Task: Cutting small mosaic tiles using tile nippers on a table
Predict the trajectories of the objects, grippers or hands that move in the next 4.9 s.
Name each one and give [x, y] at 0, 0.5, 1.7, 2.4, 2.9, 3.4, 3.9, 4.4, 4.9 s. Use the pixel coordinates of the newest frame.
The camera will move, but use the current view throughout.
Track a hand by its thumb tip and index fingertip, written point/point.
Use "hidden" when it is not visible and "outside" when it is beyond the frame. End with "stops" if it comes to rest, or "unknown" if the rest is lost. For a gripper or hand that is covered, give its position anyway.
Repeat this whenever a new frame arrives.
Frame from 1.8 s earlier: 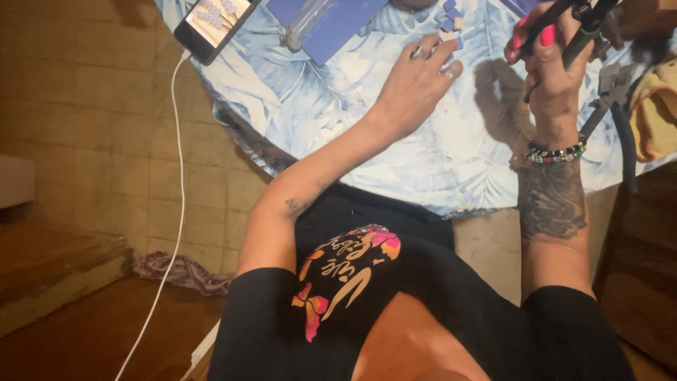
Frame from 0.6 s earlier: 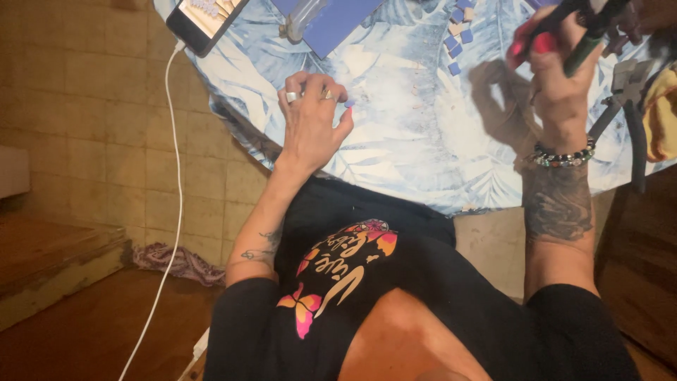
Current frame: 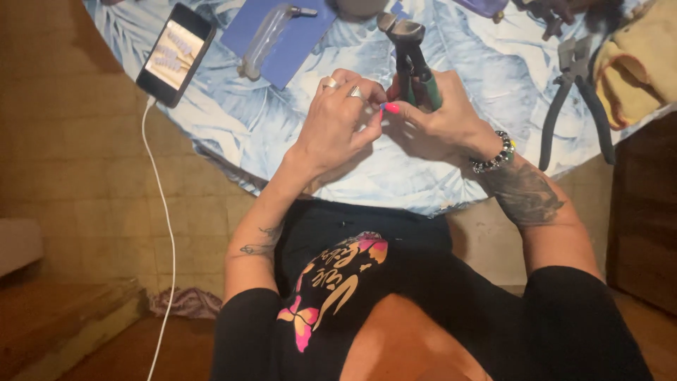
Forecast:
green-handled tile nippers: [409, 58] [420, 53] [430, 38] [421, 50] [409, 64] [405, 67] [407, 68] stops
small blue mosaic tile: [382, 107] [391, 102] hidden hidden [364, 51] [365, 56] [366, 58] hidden hidden
left hand: [378, 117]/[375, 105] [383, 110]/[389, 98] [391, 91]/[391, 87] [365, 45]/[365, 70] [357, 45]/[341, 80] [356, 48]/[341, 76] [356, 52]/[348, 79] [355, 55]/[343, 82] [354, 59]/[342, 86]
right hand: [388, 104]/[392, 98] [397, 96]/[399, 92] [393, 91]/[398, 83] [448, 72]/[438, 56] [441, 80]/[436, 72] [434, 80]/[432, 71] [429, 83]/[436, 76] [435, 85]/[428, 69] [433, 86]/[435, 77]

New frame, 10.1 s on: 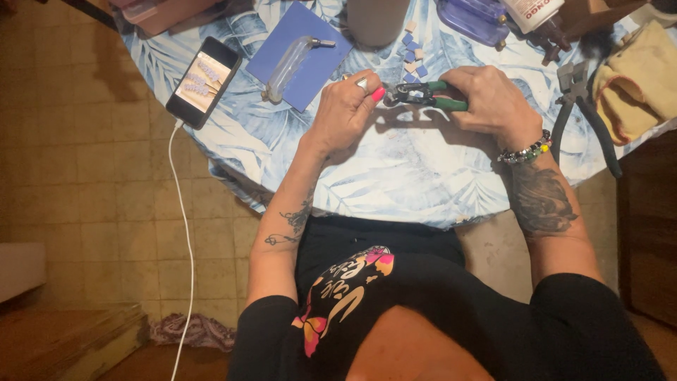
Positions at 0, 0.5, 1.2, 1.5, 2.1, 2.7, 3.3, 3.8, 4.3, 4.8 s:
left hand: [378, 89]/[368, 105] [376, 86]/[356, 108] stops

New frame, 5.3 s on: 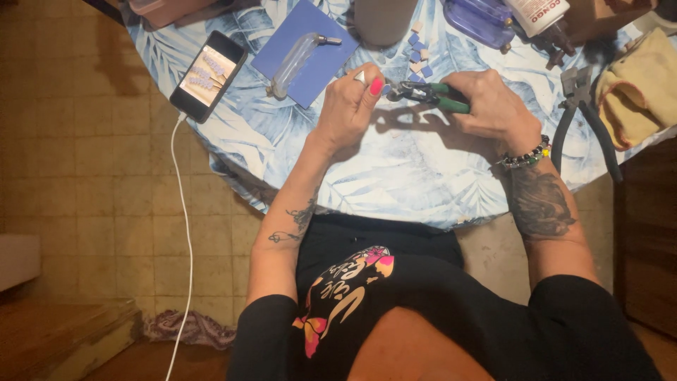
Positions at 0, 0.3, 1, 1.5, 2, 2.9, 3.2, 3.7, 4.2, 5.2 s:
green-handled tile nippers: [426, 94] [426, 91] [425, 96] [425, 97] [426, 99] [429, 101] [429, 101] [429, 106] stops
left hand: [376, 80]/[366, 101] [381, 78]/[366, 102] [378, 90]/[370, 103] [380, 92]/[371, 104] [378, 93]/[371, 106] [381, 96]/[372, 109] [382, 96]/[371, 110] [382, 103]/[371, 112] stops
right hand: [449, 104]/[447, 98] [453, 106]/[445, 91] [450, 105]/[447, 95] [451, 108]/[445, 95] [452, 108]/[450, 101] [451, 104]/[454, 104] [452, 103]/[456, 104] [453, 110]/[448, 99] [455, 111]/[448, 101] [457, 113]/[459, 104]

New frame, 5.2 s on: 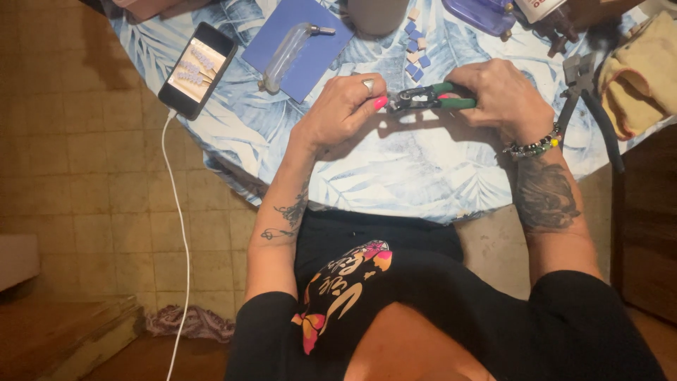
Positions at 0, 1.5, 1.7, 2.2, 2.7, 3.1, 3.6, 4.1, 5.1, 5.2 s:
green-handled tile nippers: [429, 98] [426, 81] [434, 77] [505, 102] [482, 107] [489, 106] [500, 109] [511, 112] stops
small blue mosaic tile: hidden hidden hidden [418, 84] [418, 84] [418, 84] [418, 84] [418, 84] [418, 84] [425, 66]
left hand: [380, 98]/[368, 108] [317, 153]/[318, 143] [320, 156]/[311, 150] [307, 143]/[309, 136] [309, 143]/[307, 134] [378, 222]/[371, 162] [420, 186]/[391, 125] [439, 137]/[448, 89] [407, 88]/[424, 75] [406, 89]/[424, 79]
right hand: [456, 104]/[459, 95] [453, 93]/[451, 84] [462, 96]/[451, 72] [472, 144]/[457, 150] [458, 136]/[443, 137] [463, 144]/[444, 136] [470, 151]/[450, 142] [477, 156]/[458, 147] stops

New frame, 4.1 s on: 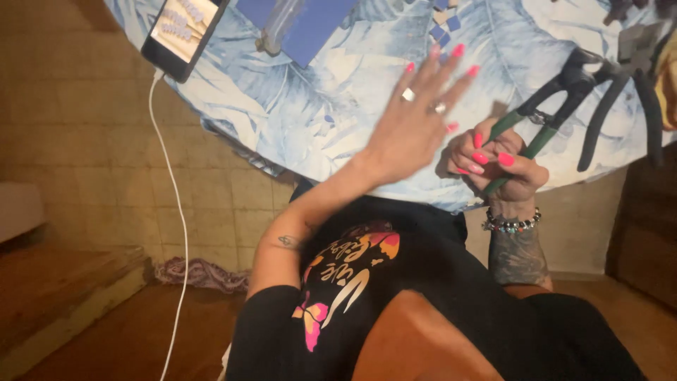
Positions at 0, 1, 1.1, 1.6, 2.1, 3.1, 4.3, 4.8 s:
green-handled tile nippers: [548, 112] [551, 116] [551, 116] [564, 121] [490, 45] [464, 43] [465, 40] [461, 45]
small blue mosaic tile: [439, 57] [439, 57] [450, 36] [444, 31] [436, 25] [417, 20] [415, 18] [419, 22]
left hand: [456, 123]/[474, 68] [426, 63]/[448, 49] [425, 64]/[447, 53] [456, 70]/[463, 66] [427, 34]/[437, 18] [410, 25]/[412, 19] [407, 27]/[405, 15] [411, 27]/[415, 21]
right hand: [499, 159]/[479, 146] [499, 161]/[482, 149] [499, 161]/[481, 149] [499, 164]/[488, 154] [508, 72]/[503, 50] [495, 65]/[494, 54] [496, 65]/[497, 51] [491, 68]/[490, 51]

